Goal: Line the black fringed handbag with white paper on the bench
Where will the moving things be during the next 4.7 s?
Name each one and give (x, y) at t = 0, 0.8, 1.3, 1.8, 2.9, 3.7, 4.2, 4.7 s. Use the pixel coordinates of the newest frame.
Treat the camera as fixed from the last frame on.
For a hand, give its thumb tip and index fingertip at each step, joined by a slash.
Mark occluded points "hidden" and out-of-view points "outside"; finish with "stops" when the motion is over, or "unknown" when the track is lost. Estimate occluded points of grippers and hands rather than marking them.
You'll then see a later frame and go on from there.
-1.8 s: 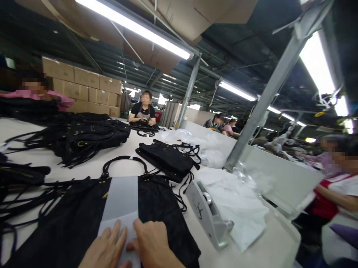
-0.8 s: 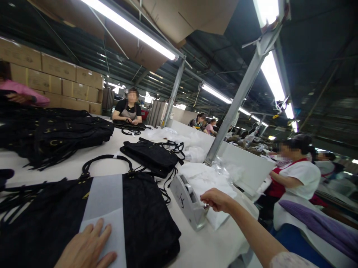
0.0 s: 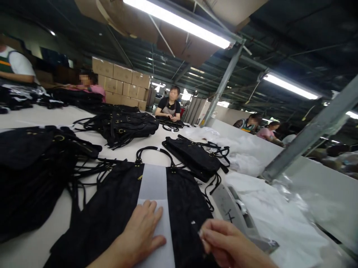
white paper strip: (154, 211) (155, 204) (155, 204) (155, 203) (154, 204) (155, 204) (156, 205) (154, 201)
piece of clear tape: (196, 229) (164, 192) (167, 193) (164, 195) stops
left hand: (164, 238)/(163, 210) (171, 240)/(165, 212) (171, 239)/(166, 210) (172, 240)/(166, 204) (170, 239)/(166, 210) (170, 237)/(166, 210) (165, 235)/(167, 210) (163, 229)/(167, 209)
right hand: (192, 224)/(193, 232) (164, 193)/(166, 199) (168, 192)/(171, 197) (164, 195)/(168, 201) (163, 198)/(164, 202) (162, 201)/(166, 185) (173, 179)/(172, 181) (259, 215)/(264, 228)

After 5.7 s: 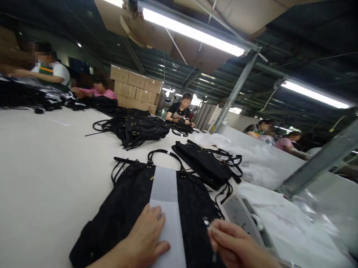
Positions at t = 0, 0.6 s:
piece of clear tape: (208, 226) (153, 196)
left hand: (167, 245)/(165, 217) (161, 229)/(162, 222)
right hand: (213, 235)/(213, 244) (153, 193)/(154, 199)

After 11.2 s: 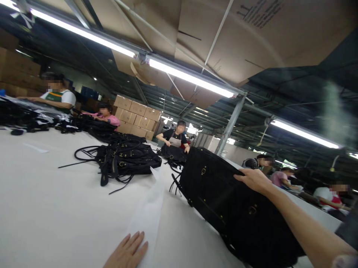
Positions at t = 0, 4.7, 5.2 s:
black fringed handbag: (238, 208) (116, 241) (117, 237)
white paper strip: (147, 216) (154, 196) (154, 196)
left hand: outside/(149, 246) (150, 207)/(150, 209) (155, 207)/(158, 209)
right hand: (235, 175)/(236, 178) (167, 212)/(167, 215) (158, 200)/(160, 201)

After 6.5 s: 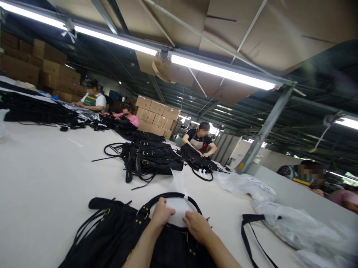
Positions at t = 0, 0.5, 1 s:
black fringed handbag: (140, 242) (146, 249) outside
white paper strip: (177, 205) (187, 199) outside
left hand: (172, 209)/(171, 204) (161, 180)/(163, 194) (153, 244)/(147, 242)
right hand: (182, 215)/(186, 225) (196, 203)/(192, 194) outside

